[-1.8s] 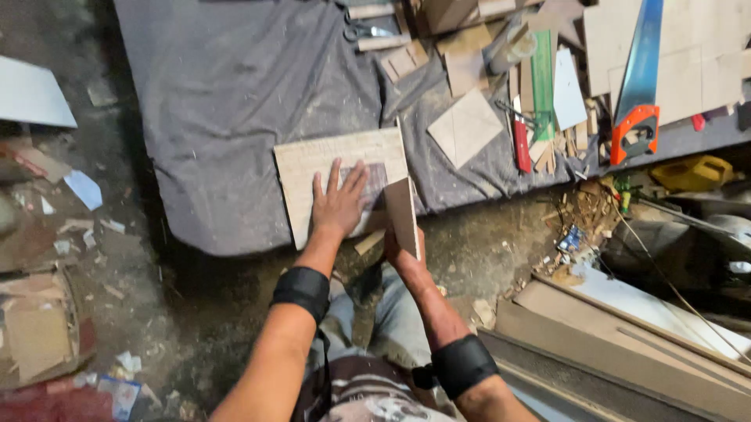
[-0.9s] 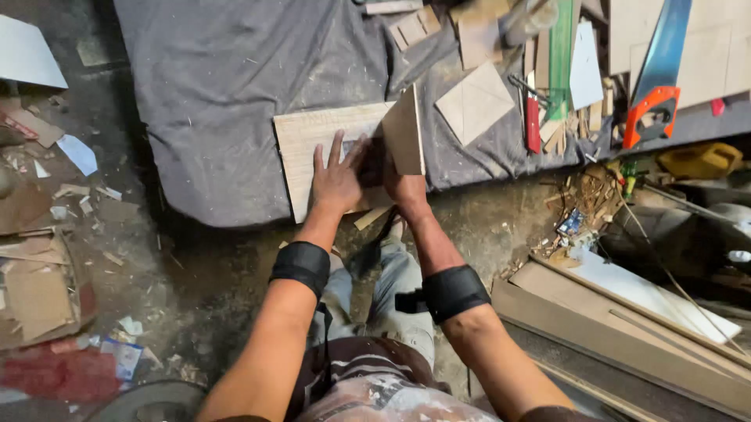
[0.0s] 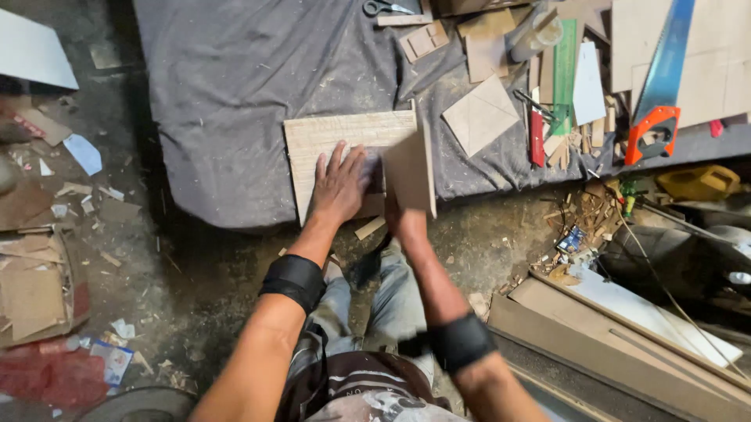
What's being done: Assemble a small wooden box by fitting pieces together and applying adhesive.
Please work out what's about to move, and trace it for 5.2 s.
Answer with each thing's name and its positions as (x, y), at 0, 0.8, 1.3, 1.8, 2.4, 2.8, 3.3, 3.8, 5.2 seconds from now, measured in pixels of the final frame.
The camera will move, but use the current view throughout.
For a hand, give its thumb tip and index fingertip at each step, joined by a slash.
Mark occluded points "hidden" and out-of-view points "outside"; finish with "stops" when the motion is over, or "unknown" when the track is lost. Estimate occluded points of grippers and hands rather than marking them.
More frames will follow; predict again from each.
small rectangular plywood panel: (410, 171) (395, 207) (389, 189) (395, 154) (394, 199) (393, 200) (391, 161) (391, 129) (401, 197)
right hand: (392, 192)/(390, 183) (381, 209)/(379, 193) (372, 203)/(371, 193) (377, 172)/(377, 168) (378, 197)/(377, 181) (377, 188)/(378, 172) (379, 179)/(374, 163) (374, 156)/(374, 158) (388, 200)/(390, 180)

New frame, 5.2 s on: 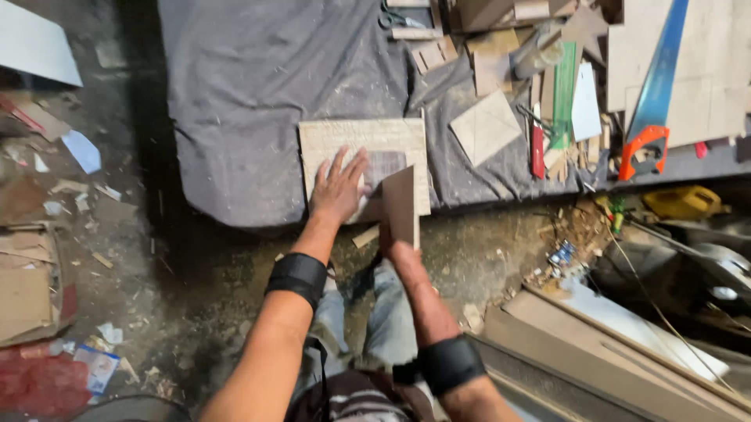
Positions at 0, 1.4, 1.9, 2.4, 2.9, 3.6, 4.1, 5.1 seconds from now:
small rectangular plywood panel: (399, 207) (440, 230) (440, 227) (478, 178) (477, 146) (458, 126) (477, 117) (479, 141)
left hand: (367, 191)/(365, 158) (406, 226)/(422, 202) (447, 185)/(449, 183) (499, 146)/(483, 126) (512, 169)/(495, 108) (481, 152)/(458, 95) (496, 151)/(481, 86) (471, 152)/(461, 114)
right hand: (386, 210)/(388, 191) (448, 234)/(420, 238) (532, 221)/(500, 220) (516, 163)/(511, 143) (513, 132)/(503, 115) (541, 93)/(543, 75) (503, 107)/(507, 106) (498, 110)/(503, 114)

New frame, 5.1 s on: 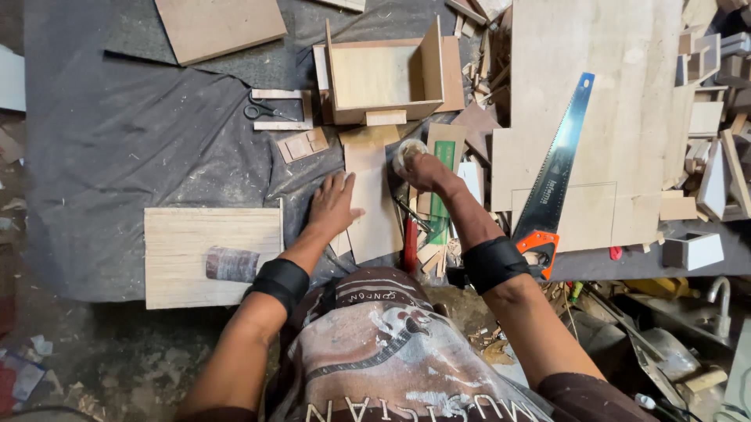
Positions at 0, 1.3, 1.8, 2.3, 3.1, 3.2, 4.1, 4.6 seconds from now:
small rectangular plywood panel: (368, 202) (346, 204) (353, 204) (356, 205) stops
left hand: (360, 212)/(350, 174) (327, 197)/(329, 191) (337, 196)/(340, 192) (343, 194)/(342, 190) (349, 195)/(350, 186) (349, 196)/(350, 185) (346, 194)/(348, 179) (347, 193)/(347, 197)
right hand: (397, 170)/(409, 171) (413, 165)/(416, 151) (371, 188)/(371, 154) (374, 192)/(355, 162) (395, 174)/(398, 138) (400, 171)/(405, 136) (371, 212)/(362, 179) (365, 216)/(346, 187)

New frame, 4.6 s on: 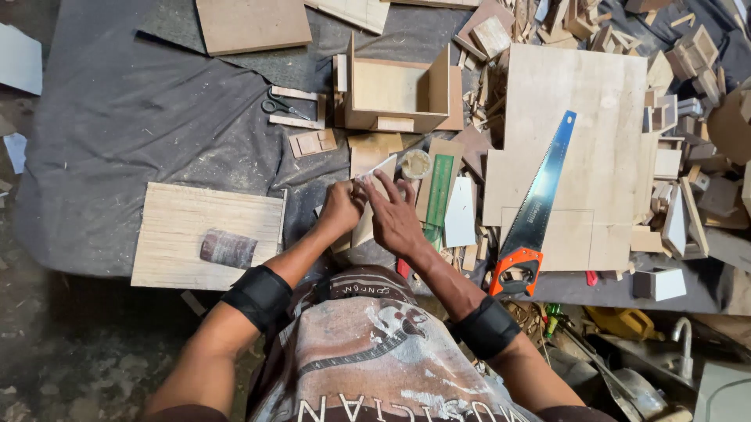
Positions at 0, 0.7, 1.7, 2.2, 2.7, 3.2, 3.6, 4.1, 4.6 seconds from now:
small rectangular plywood panel: (371, 199) (372, 201) (362, 199) (362, 199) (352, 190) (349, 192) (338, 183) (330, 152) (336, 149)
left hand: (361, 191)/(360, 195) (364, 192)/(365, 189) (352, 194)/(351, 191) (352, 195)/(351, 190) (344, 184)/(344, 180) (343, 188)/(341, 187) (334, 196)/(336, 193) (320, 164)/(323, 157) (323, 162)/(326, 152)
right hand: (379, 210)/(368, 178) (387, 213)/(370, 181) (400, 171)/(407, 162) (401, 176)/(409, 170) (404, 180)/(414, 178) (405, 175)/(410, 172) (424, 172)/(428, 156) (412, 188)/(420, 166) (419, 170)/(439, 144)

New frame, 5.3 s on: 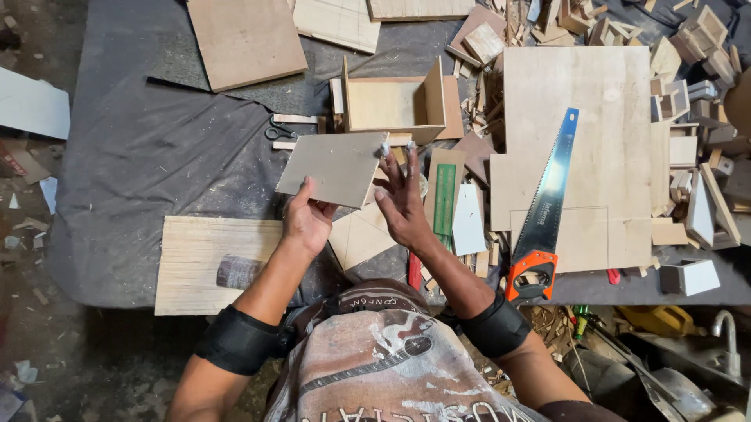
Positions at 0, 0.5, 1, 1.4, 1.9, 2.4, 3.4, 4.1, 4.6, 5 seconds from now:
small rectangular plywood panel: (332, 169) (329, 166) (320, 164) (304, 171) (300, 170) (310, 168) (324, 169) (319, 163) (304, 160) (329, 156)
left hand: (307, 178)/(316, 176) (303, 177)/(312, 176) (297, 178)/(306, 174) (281, 178)/(293, 172) (282, 180)/(291, 176) (287, 175)/(299, 171) (299, 177)/(310, 173) (293, 175)/(305, 172) (284, 172)/(296, 164) (311, 177)/(318, 167)
right hand: (380, 192)/(414, 148) (382, 203)/(398, 167) (378, 216)/(367, 186) (405, 196)/(415, 179) (396, 199)/(406, 193) (411, 197)/(414, 168) (379, 195)/(392, 153) (364, 222)/(364, 187) (366, 231)/(371, 199) (388, 178)/(429, 134)

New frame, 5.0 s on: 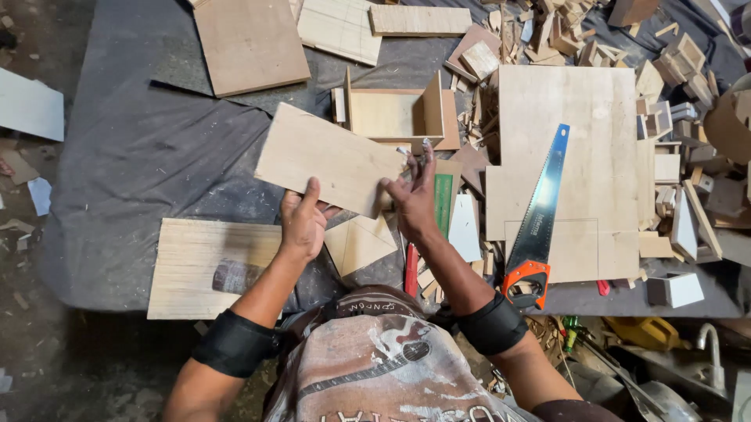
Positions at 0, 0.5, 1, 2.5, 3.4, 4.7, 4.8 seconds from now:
small rectangular plywood panel: (330, 159) (349, 197) (350, 195) (352, 200) (307, 185) (313, 194) (314, 196)
left hand: (312, 179)/(319, 170) (341, 190)/(334, 166) (344, 188)/(344, 183) (350, 193)/(346, 189) (294, 179)/(297, 173) (297, 187)/(301, 181) (299, 187)/(305, 182)
right hand: (387, 183)/(427, 141) (383, 181)/(411, 117) (384, 189)/(418, 150) (385, 184)/(409, 146) (403, 198)/(409, 180) (398, 217)/(399, 207) (396, 219)/(397, 206)

